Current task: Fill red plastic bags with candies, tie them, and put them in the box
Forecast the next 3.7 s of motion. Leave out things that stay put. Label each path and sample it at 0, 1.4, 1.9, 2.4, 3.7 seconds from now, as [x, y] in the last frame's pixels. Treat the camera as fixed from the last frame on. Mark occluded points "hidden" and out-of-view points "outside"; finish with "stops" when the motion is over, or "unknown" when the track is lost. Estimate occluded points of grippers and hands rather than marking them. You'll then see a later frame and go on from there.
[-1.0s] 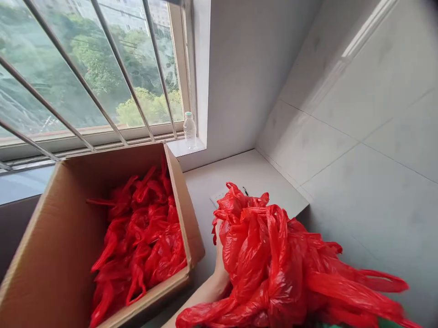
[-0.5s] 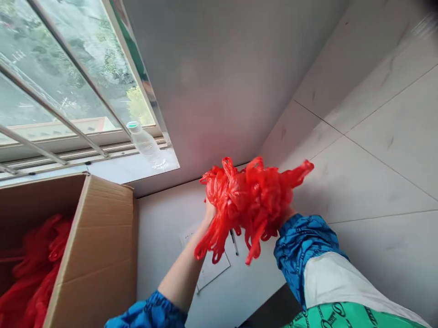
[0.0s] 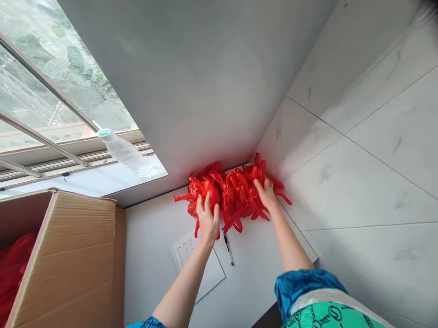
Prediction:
bunch of tied red plastic bags: [231, 193] [242, 199] stops
single tied red plastic bag: hidden [200, 212] [185, 275] [174, 284] [206, 284]

